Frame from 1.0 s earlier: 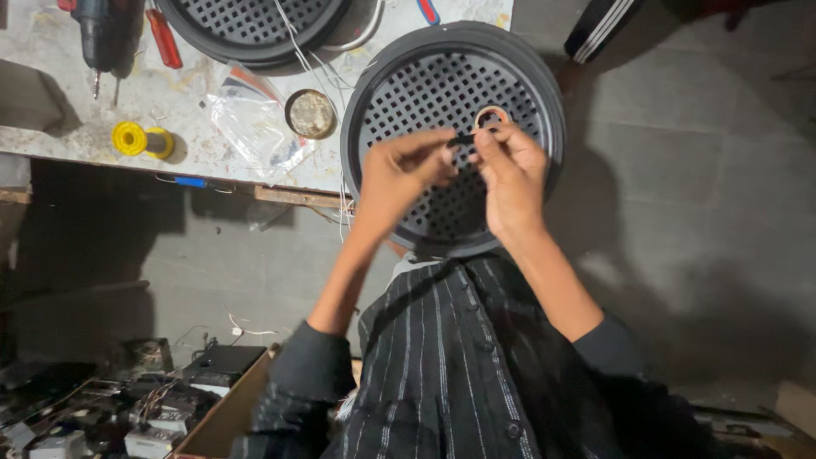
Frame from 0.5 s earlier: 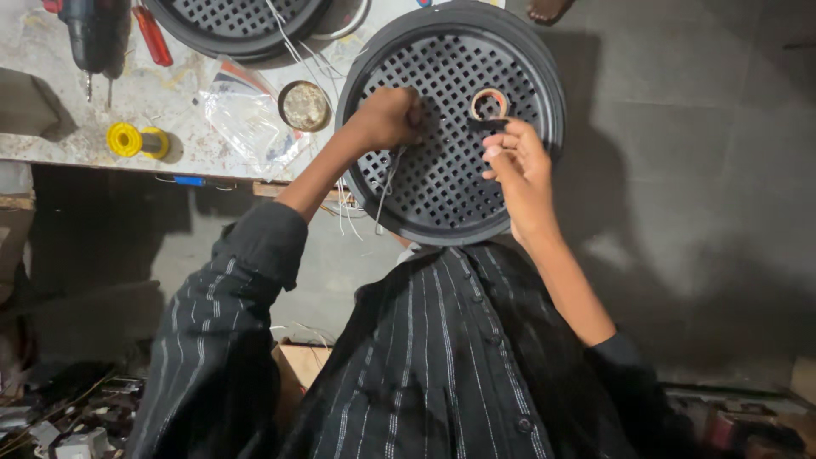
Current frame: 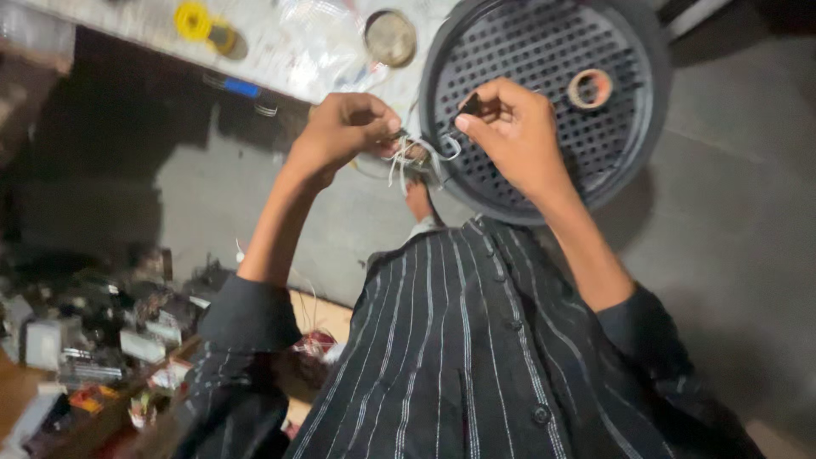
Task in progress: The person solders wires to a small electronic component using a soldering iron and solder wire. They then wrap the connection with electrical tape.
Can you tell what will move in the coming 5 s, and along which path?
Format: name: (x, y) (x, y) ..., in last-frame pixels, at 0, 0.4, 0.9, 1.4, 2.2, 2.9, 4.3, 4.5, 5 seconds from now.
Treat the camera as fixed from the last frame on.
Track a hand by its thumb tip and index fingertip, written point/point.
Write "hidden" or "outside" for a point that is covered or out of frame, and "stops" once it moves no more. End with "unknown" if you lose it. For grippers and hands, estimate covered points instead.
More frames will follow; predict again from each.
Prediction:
short strip of black tape: (469, 106) (384, 121) (387, 123) (386, 132) (390, 135) (394, 139) hidden hidden (426, 145)
small component with white wires: (408, 139) (383, 141) (388, 142) (385, 133) (390, 136) (392, 138) (418, 149) (428, 153) (424, 145)
left hand: (394, 126)/(395, 127) (372, 136)/(381, 134) (381, 141)/(382, 133) (372, 133)/(375, 127) (385, 143)/(387, 139) (385, 139)/(391, 143) (409, 154)/(410, 152) (423, 150)/(419, 152) (421, 146)/(420, 158)
right hand: (461, 120)/(468, 111) (383, 130)/(385, 113) (388, 134)/(391, 113) (393, 139)/(386, 119) (390, 139)/(397, 133) (397, 154)/(393, 146) (428, 139)/(429, 135) (432, 135)/(432, 126) (427, 130)/(426, 120)

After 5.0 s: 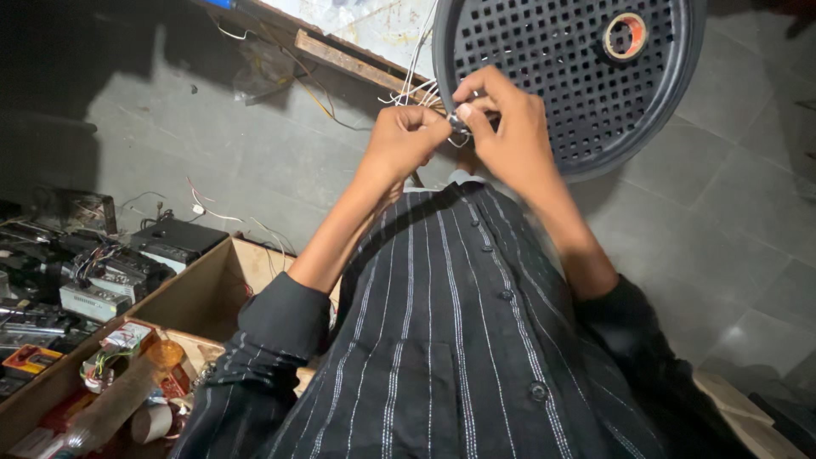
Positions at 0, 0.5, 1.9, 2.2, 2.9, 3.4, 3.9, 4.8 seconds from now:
black electrical tape roll with orange core: (625, 37) (625, 37) (625, 37) (625, 37) (625, 37) (642, 47) (656, 71) (783, 163)
small component with white wires: (455, 124) (453, 126) (465, 120) (461, 116) (455, 107) (476, 100) (547, 64) (739, 80)
left hand: (449, 122)/(446, 136) (454, 125)/(454, 132) (458, 123)/(454, 113) (457, 113)/(454, 120) (461, 112)/(455, 111) (479, 105)/(470, 98) (564, 64)/(568, 25) (661, 261)/(714, 227)
right hand: (465, 109)/(466, 97) (467, 128)/(464, 119) (480, 121)/(481, 112) (482, 117)/(477, 118) (468, 111)/(472, 119) (612, 67)/(611, 45) (626, 99)/(639, 77) (716, 179)/(755, 136)

